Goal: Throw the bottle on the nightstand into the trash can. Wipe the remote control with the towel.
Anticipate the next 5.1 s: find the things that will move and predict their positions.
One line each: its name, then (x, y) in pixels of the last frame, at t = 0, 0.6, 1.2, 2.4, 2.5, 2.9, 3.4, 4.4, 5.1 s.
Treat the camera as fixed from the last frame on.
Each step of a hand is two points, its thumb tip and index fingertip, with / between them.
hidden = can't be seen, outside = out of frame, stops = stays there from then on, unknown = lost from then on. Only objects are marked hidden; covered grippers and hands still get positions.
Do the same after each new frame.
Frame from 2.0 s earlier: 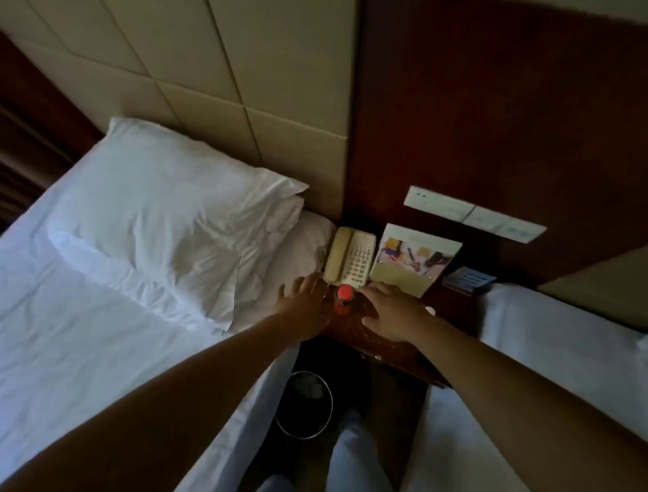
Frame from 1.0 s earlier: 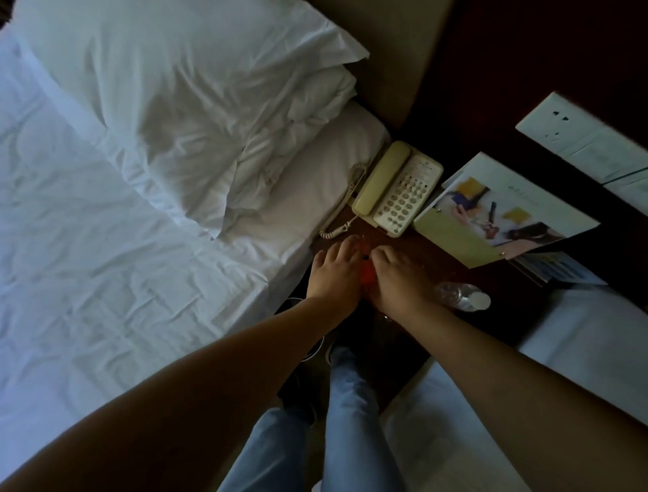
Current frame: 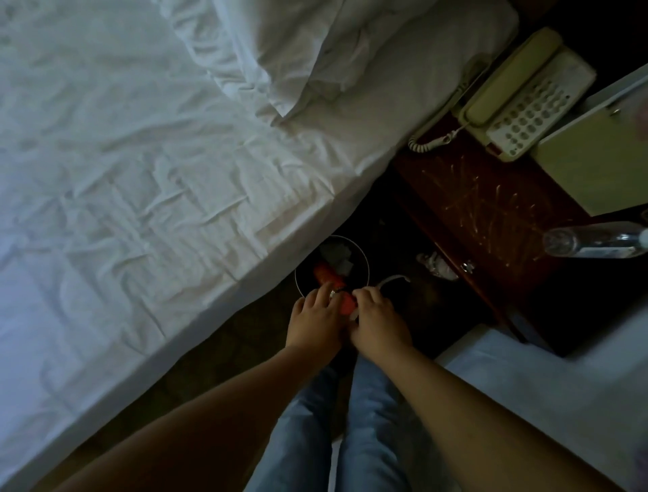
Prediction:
clear bottle with white cap: (594, 241) (594, 241) (568, 248) (362, 302) (351, 296) (333, 283) (313, 269) stops
purple towel: outside outside outside outside outside outside outside outside (646, 341)
left hand: (349, 320)/(344, 284) (553, 302)/(539, 243) outside (365, 319)/(365, 280) (360, 322)/(362, 282) (391, 335)/(397, 283) (599, 397)/(629, 336) (644, 443)/outside (622, 334)/(611, 308)
right hand: (351, 322)/(354, 289) (542, 313)/(551, 268) outside (364, 316)/(372, 296) (362, 315)/(369, 293) (410, 337)/(427, 298) (645, 432)/outside outside outside

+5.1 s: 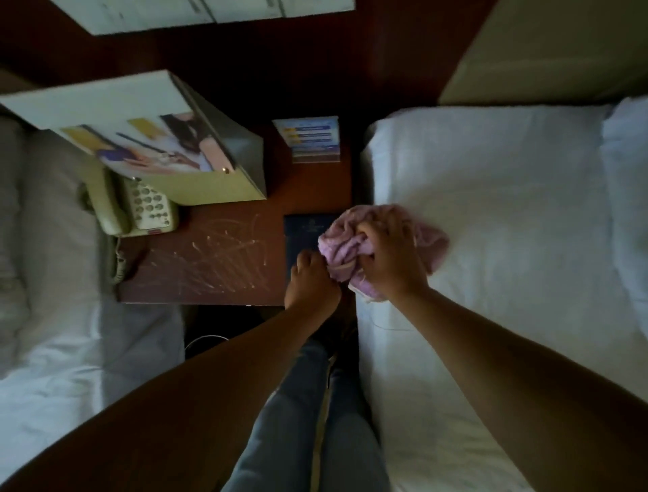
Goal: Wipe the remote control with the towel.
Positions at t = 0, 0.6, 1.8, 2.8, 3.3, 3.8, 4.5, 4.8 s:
purple towel: (377, 246) (350, 216) (386, 333) (400, 374) (388, 346) (389, 354) (402, 409) (389, 350)
flat black notepad holder: (309, 249) (321, 267) (398, 393) (386, 441) (370, 438) (389, 432) (345, 406) (377, 405)
left hand: (333, 278)/(324, 258) (304, 236)/(279, 215) (390, 387)/(382, 364) (375, 452)/(371, 430) (357, 454)/(352, 429) (354, 466)/(350, 424) (330, 444)/(325, 420) (349, 448)/(341, 418)
right hand: (363, 251)/(360, 226) (316, 219)/(335, 205) (360, 377)/(368, 354) (380, 436)/(376, 393) (358, 401)/(355, 371) (377, 406)/(365, 378) (365, 472)/(338, 427) (350, 389)/(334, 363)

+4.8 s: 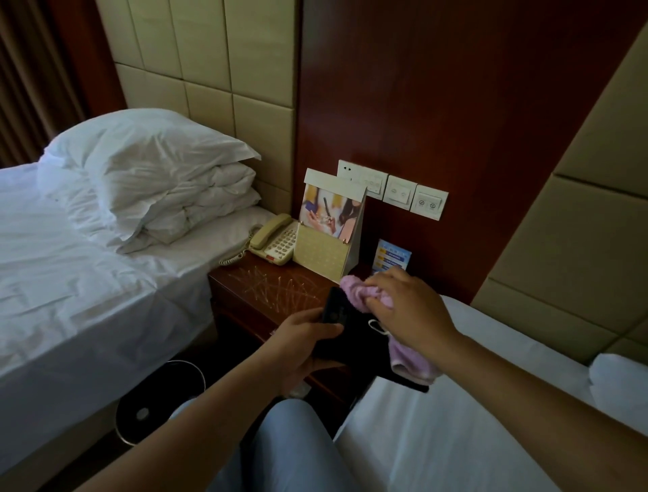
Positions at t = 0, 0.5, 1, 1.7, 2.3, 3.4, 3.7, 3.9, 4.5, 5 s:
purple towel: (390, 327) (381, 347) (383, 356) (360, 334) (408, 315) (409, 342) (403, 362) (388, 345) (367, 339) (357, 323)
flat black notepad holder: (367, 340) (343, 319) (333, 309) (323, 304) (355, 320) (356, 359) (348, 360) (341, 326) (332, 330) (352, 350)
left hand: (339, 332)/(344, 317) (321, 315)/(325, 303) (313, 313)/(307, 294) (307, 323)/(306, 315) (324, 344)/(326, 321) (320, 356)/(330, 335) (311, 346)/(320, 332) (306, 314)/(316, 338) (313, 322)/(330, 315) (333, 355)/(344, 319)
right hand: (367, 293)/(364, 282) (358, 319)/(352, 302) (365, 333)/(357, 314) (353, 346)/(341, 325) (395, 279)/(391, 270) (364, 323)/(353, 308) (352, 341)/(348, 323) (350, 320)/(352, 302) (326, 317)/(317, 300) (324, 288)/(321, 272)

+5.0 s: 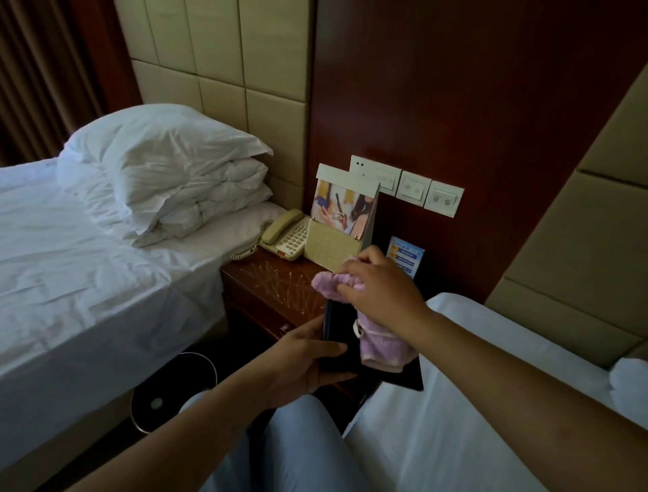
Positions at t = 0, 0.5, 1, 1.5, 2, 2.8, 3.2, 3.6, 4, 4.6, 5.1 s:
purple towel: (370, 320) (366, 355) (386, 335) (395, 339) (403, 334) (401, 322) (402, 339) (400, 345) (360, 321) (361, 320) (368, 315)
flat black notepad holder: (364, 347) (329, 320) (342, 322) (327, 298) (340, 312) (344, 317) (352, 348) (340, 337) (361, 365) (340, 360) (336, 355)
left hand: (345, 352)/(357, 315) (310, 306)/(322, 308) (318, 313)/(327, 304) (298, 294)/(308, 286) (306, 304)/(315, 295) (316, 308)/(322, 294) (330, 329)/(339, 316) (316, 318)/(322, 302) (349, 339)/(353, 328) (325, 335)/(332, 318) (321, 318)/(320, 308)
right hand: (336, 284)/(334, 268) (325, 352)/(318, 336) (358, 295)/(356, 283) (369, 308)/(364, 294) (381, 295)/(377, 280) (365, 283)/(360, 272) (365, 300)/(359, 289) (368, 308)/(365, 297) (330, 305)/(321, 293) (336, 298)/(329, 284) (340, 282)/(332, 267)

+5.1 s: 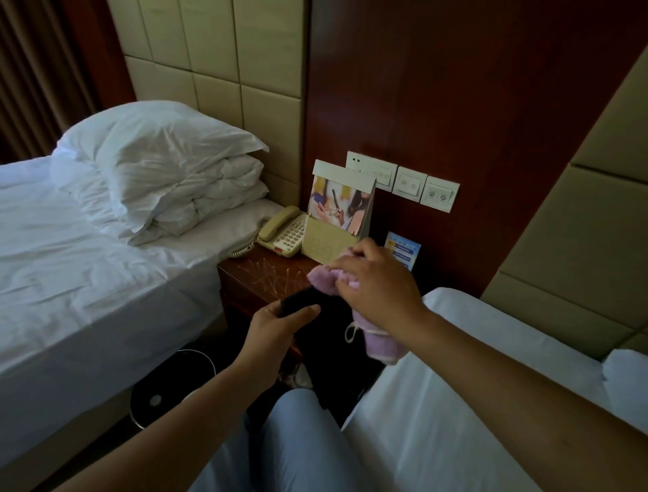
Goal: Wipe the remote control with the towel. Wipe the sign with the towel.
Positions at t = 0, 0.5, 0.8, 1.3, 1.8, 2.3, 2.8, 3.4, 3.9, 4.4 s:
purple towel: (364, 309) (370, 313) (375, 315) (376, 337) (389, 375) (466, 360) (522, 339) (484, 334) (430, 303) (424, 302)
flat black notepad holder: (334, 350) (331, 349) (327, 326) (322, 308) (345, 310) (377, 349) (444, 423) (466, 452) stops
small blue sign in acrylic stand: (401, 254) (401, 254) (401, 254) (401, 254) (401, 254) (401, 254) (401, 254) (401, 254) (401, 255) (392, 280)
left hand: (318, 312)/(318, 303) (317, 316)/(320, 307) (303, 299)/(297, 285) (303, 287)/(303, 276) (327, 315)/(328, 313) (367, 345)/(367, 341) (447, 414)/(443, 406) (418, 330)/(413, 321) (389, 260)/(385, 246) (386, 272)/(390, 273)
right hand: (337, 276)/(329, 262) (343, 282)/(337, 271) (360, 275)/(345, 252) (340, 324)/(340, 307) (371, 313)/(376, 311) (450, 328)/(443, 310) (523, 327)/(500, 307) (471, 317)/(460, 300) (421, 269)/(424, 261) (410, 271)/(415, 262)

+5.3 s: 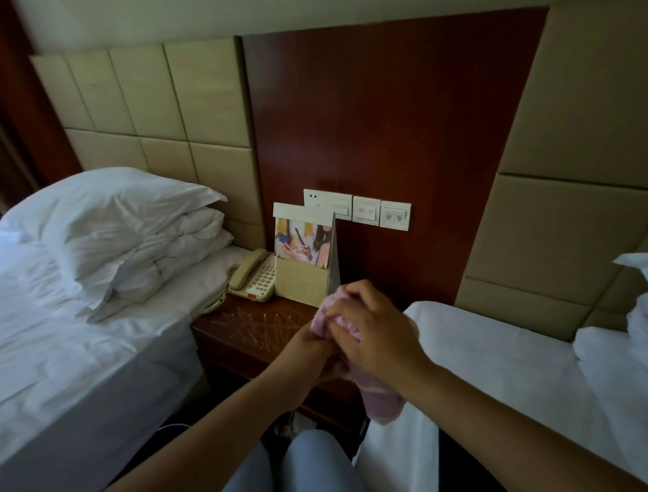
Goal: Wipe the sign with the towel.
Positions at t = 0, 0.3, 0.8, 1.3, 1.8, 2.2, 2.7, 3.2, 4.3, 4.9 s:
purple towel: (364, 355) (372, 352) (380, 377) (370, 401) (382, 397) (384, 386) (383, 374) (398, 321) (399, 383) (385, 346)
small blue sign in acrylic stand: (347, 321) (336, 328) (327, 318) (329, 320) (325, 326) (323, 336) (323, 330) (333, 353) (321, 361) (315, 330)
left hand: (345, 345)/(356, 330) (341, 349)/(350, 324) (326, 343)/(340, 319) (308, 315)/(324, 309) (305, 317)/(322, 313) (300, 318)/(315, 315) (305, 315)/(318, 307) (310, 336)/(316, 314) (299, 332)/(301, 323) (299, 330)/(310, 324)
right hand: (329, 323)/(327, 308) (343, 301)/(343, 296) (330, 350)/(324, 339) (323, 364)/(322, 356) (334, 368)/(333, 359) (350, 381)/(340, 366) (341, 384)/(344, 372) (373, 273)/(365, 273) (345, 351)/(348, 348) (353, 354)/(341, 343)

